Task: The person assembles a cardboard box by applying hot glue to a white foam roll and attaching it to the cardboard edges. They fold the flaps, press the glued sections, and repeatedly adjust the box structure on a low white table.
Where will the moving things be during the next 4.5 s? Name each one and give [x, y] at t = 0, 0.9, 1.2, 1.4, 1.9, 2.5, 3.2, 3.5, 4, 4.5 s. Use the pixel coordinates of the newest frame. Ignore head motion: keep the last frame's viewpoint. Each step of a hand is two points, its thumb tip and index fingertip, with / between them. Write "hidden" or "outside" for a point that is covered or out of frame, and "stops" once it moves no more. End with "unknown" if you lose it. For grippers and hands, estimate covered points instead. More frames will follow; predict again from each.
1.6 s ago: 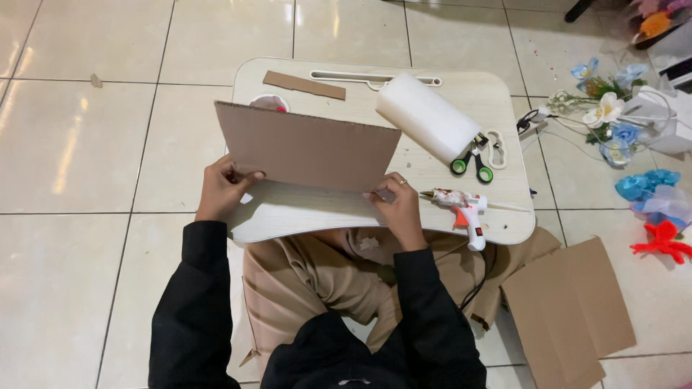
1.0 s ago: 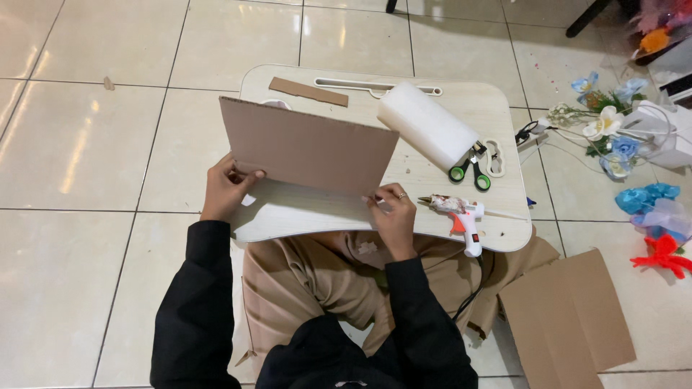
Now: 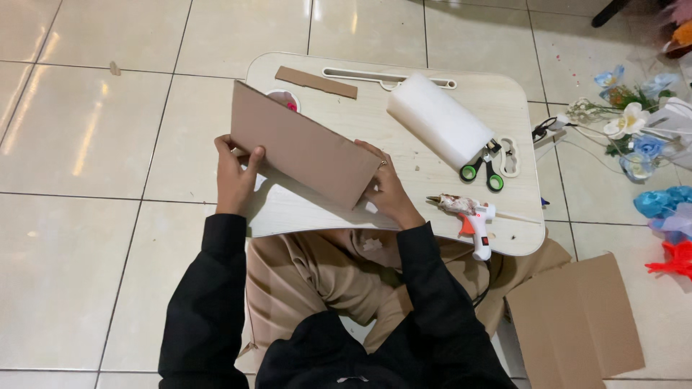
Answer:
folded brown cardboard box: [303, 149] [319, 137] [327, 133] [328, 133] [332, 129] [346, 128] [352, 133] [348, 131] [322, 155] [309, 167]
left hand: [261, 146]/[238, 139] [275, 157]/[285, 124] [284, 158]/[279, 127] [290, 156]/[277, 129] [292, 146]/[290, 124] [307, 145]/[302, 128] [300, 150]/[297, 129] [296, 150]/[292, 128] [266, 172]/[304, 150] [273, 247]/[268, 232]
right hand: [354, 181]/[346, 164] [336, 173]/[350, 126] [341, 194]/[354, 150] [346, 201]/[358, 149] [341, 199]/[355, 151] [387, 240]/[400, 194] [348, 192]/[371, 153] [342, 177]/[368, 141] [367, 175]/[385, 149] [445, 261]/[471, 255]

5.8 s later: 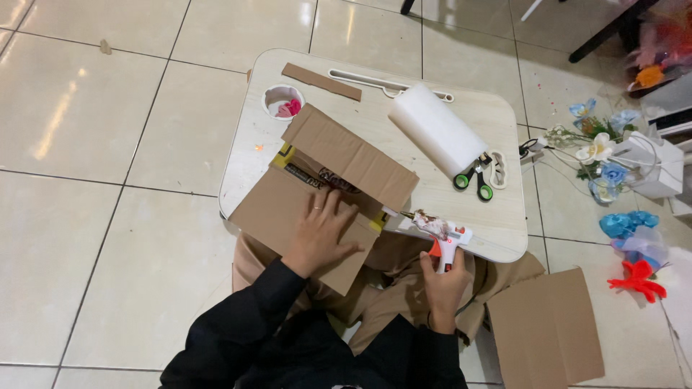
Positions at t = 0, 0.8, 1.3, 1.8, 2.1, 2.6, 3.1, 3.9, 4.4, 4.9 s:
folded brown cardboard box: [327, 189] [333, 174] [340, 164] [345, 175] stops
white hot glue gun: [442, 233] [436, 204] [437, 202] [442, 195] [440, 198] [441, 201] [437, 201] [430, 200] [440, 203] [441, 204]
left hand: [366, 251]/[355, 208] [385, 225]/[359, 192] [375, 194]/[372, 191] [403, 162]/[408, 138] [398, 152]/[408, 137] stops
right hand: [424, 252]/[443, 248] [423, 226]/[437, 222] [418, 223]/[435, 218] [427, 217]/[450, 207] [432, 219]/[446, 210] [432, 216]/[445, 212] [431, 217]/[442, 212] [428, 219]/[437, 216] [436, 218]/[441, 220] [436, 218]/[444, 220]

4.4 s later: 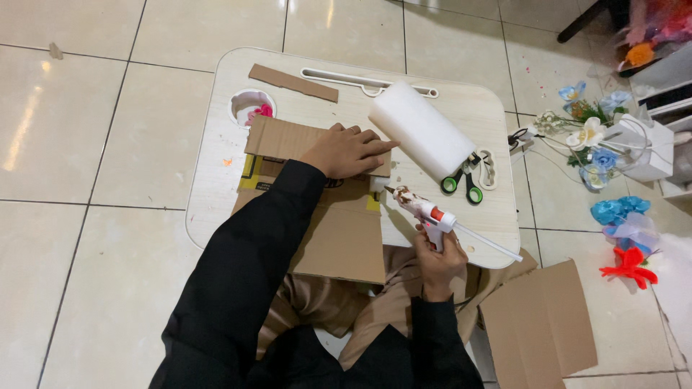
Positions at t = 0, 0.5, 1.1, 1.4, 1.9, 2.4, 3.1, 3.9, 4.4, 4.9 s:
white hot glue gun: [429, 213] [431, 214] [430, 213] [424, 214] [423, 214] [421, 217] [421, 212] [413, 214] [417, 212] [457, 205]
right hand: [426, 231]/[431, 233] [426, 230]/[434, 233] [428, 230]/[433, 233] [424, 232]/[430, 233] [423, 234]/[430, 232] [420, 235]/[427, 240] [419, 231]/[422, 232] [413, 232]/[420, 223] [416, 235]/[423, 227] [441, 229]/[469, 213]

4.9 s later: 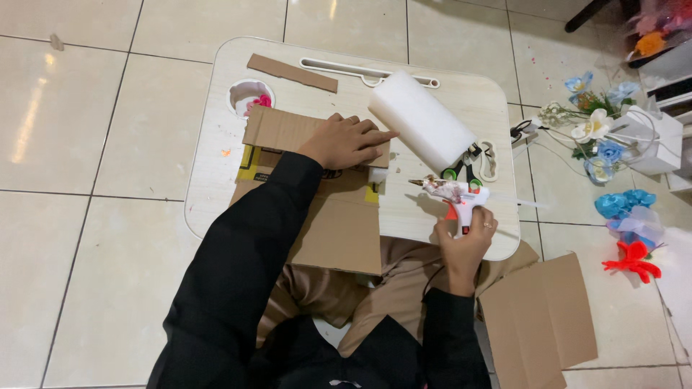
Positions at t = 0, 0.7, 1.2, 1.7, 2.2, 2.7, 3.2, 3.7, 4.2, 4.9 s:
folded brown cardboard box: [318, 184] [319, 183] [319, 188] [298, 195] [280, 193] [295, 164] [296, 151] [305, 144] [311, 144] [308, 139]
left hand: [381, 151]/[391, 135] [384, 152]/[378, 127] [379, 159]/[381, 132] [145, 246]/[122, 242] [303, 262]/[283, 236] [316, 216]/[308, 206] [318, 210]/[315, 205] [322, 204]/[329, 211] [325, 222]/[313, 230] [323, 185]/[327, 167]
right hand: [441, 221]/[470, 205] [389, 229]/[387, 211] [378, 209]/[375, 204] [356, 231]/[360, 230] [350, 145]/[351, 135] [330, 185]/[350, 152] [331, 180]/[360, 150] [339, 179]/[369, 151] [349, 176]/[373, 150] [356, 180]/[374, 139]

